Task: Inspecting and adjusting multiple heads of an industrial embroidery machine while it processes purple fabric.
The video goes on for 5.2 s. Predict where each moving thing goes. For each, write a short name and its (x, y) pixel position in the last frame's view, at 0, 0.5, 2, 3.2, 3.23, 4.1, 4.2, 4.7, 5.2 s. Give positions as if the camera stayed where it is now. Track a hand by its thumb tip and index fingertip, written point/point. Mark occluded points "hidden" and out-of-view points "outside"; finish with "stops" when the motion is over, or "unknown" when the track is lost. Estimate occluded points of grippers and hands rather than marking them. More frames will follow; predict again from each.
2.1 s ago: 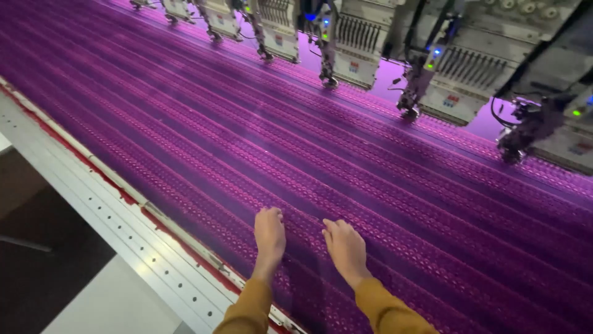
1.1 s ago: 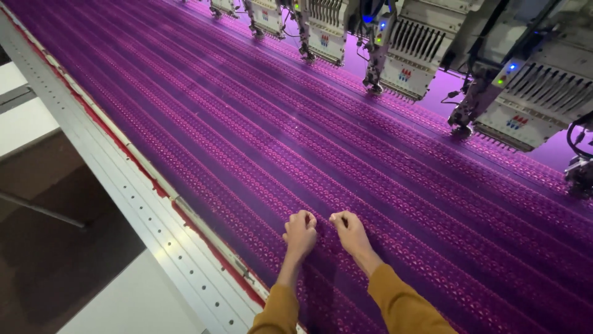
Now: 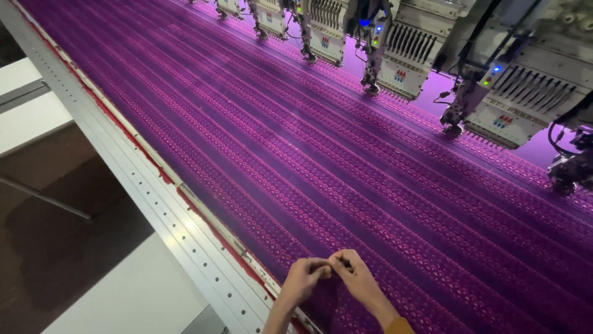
left hand: (326, 269)/(335, 266) (288, 231)/(288, 238) (265, 265)/(271, 271) (277, 251)/(278, 256) (274, 247)/(274, 251) (274, 262)/(265, 259) (271, 253)/(274, 259) (265, 260)/(266, 264) (259, 242)/(263, 248)
right hand: (332, 259)/(331, 261) (329, 264)/(327, 261) (316, 302)/(316, 273) (312, 316)/(313, 281) (312, 316)/(313, 280) (307, 312)/(310, 278) stops

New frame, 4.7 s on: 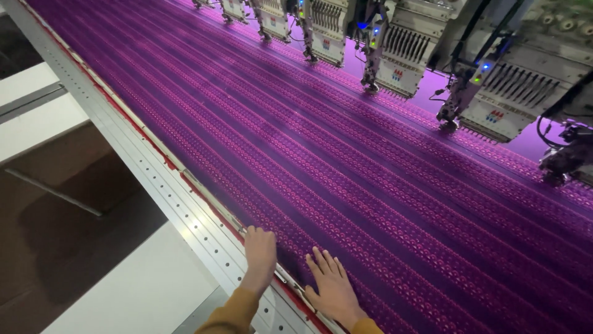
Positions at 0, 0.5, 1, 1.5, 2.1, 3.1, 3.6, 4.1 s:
left hand: (267, 242)/(269, 246) (262, 223)/(265, 229) (279, 247)/(277, 242) (267, 233)/(269, 236) (263, 239)/(261, 244) (259, 215)/(260, 219) (253, 229)/(256, 232) (257, 234)/(254, 236)
right hand: (307, 286)/(309, 256) (306, 285)/(309, 255) (303, 284)/(306, 253) (303, 284)/(305, 254) (299, 280)/(304, 252) (299, 278)/(303, 250) (294, 278)/(300, 249) (293, 277)/(298, 249)

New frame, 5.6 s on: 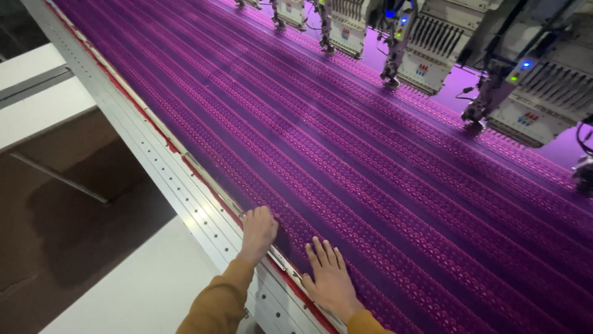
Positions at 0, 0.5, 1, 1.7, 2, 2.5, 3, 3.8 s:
wisp of loose pink thread: hidden (297, 215) (289, 205) (310, 230) (301, 219) (332, 235) (288, 205) hidden
left hand: (268, 218)/(271, 222) (290, 223)/(294, 223) (282, 204)/(283, 205) (302, 243)/(305, 239) (292, 234)/(297, 224) (326, 236)/(330, 239) (282, 205)/(283, 205) (284, 210)/(286, 218)

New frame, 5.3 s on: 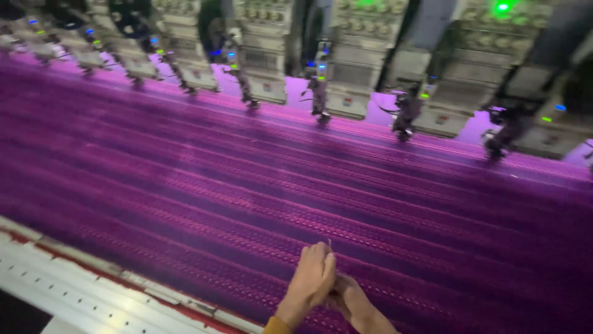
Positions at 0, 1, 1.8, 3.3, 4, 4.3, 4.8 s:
wisp of loose pink thread: (329, 244) (505, 300) hidden hidden hidden hidden hidden
left hand: (330, 255)/(329, 264) (491, 295)/(492, 305) (444, 176)/(441, 186) (457, 171)/(455, 183) (392, 148)/(385, 159) (409, 148)/(403, 159) (414, 147)/(408, 158)
right hand: (327, 280)/(317, 275) (455, 327)/(444, 311) (472, 187)/(472, 185) (501, 134)/(506, 135) (416, 147)/(420, 144) (432, 139)/(434, 137) (434, 139)/(432, 138)

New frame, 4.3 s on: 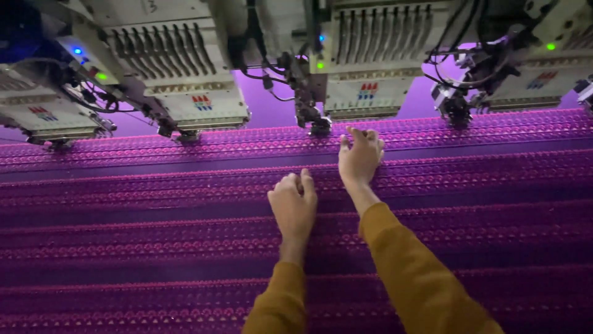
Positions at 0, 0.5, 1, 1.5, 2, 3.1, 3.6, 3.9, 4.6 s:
left hand: (306, 173)/(302, 193) (311, 171)/(309, 191) (311, 168)/(310, 187) (223, 173)/(220, 180) (223, 159)/(232, 169) (232, 175)/(242, 181) outside unknown
right hand: (345, 139)/(348, 135) (349, 138)/(346, 137) (346, 112)/(347, 114) (256, 172)/(254, 169) (261, 140)/(263, 136) (262, 198)/(265, 188) outside unknown

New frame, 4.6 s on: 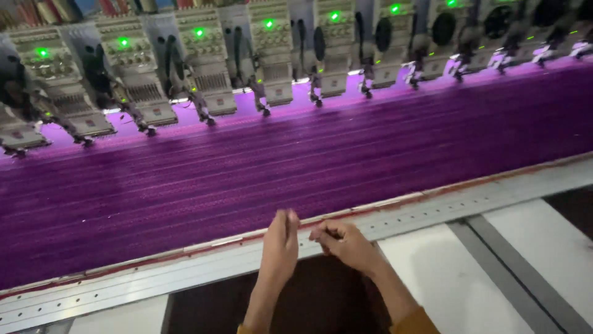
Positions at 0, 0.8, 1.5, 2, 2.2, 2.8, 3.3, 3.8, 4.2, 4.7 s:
left hand: (292, 214)/(295, 225) outside/(579, 311) outside outside outside outside (574, 83)/(567, 82) (548, 80)/(544, 77) (508, 83)/(504, 83) (441, 94)/(439, 94)
right hand: (312, 229)/(313, 240) outside outside outside outside outside (580, 83)/(588, 79) (554, 80)/(557, 77) (520, 78)/(522, 76) (450, 86)/(450, 86)

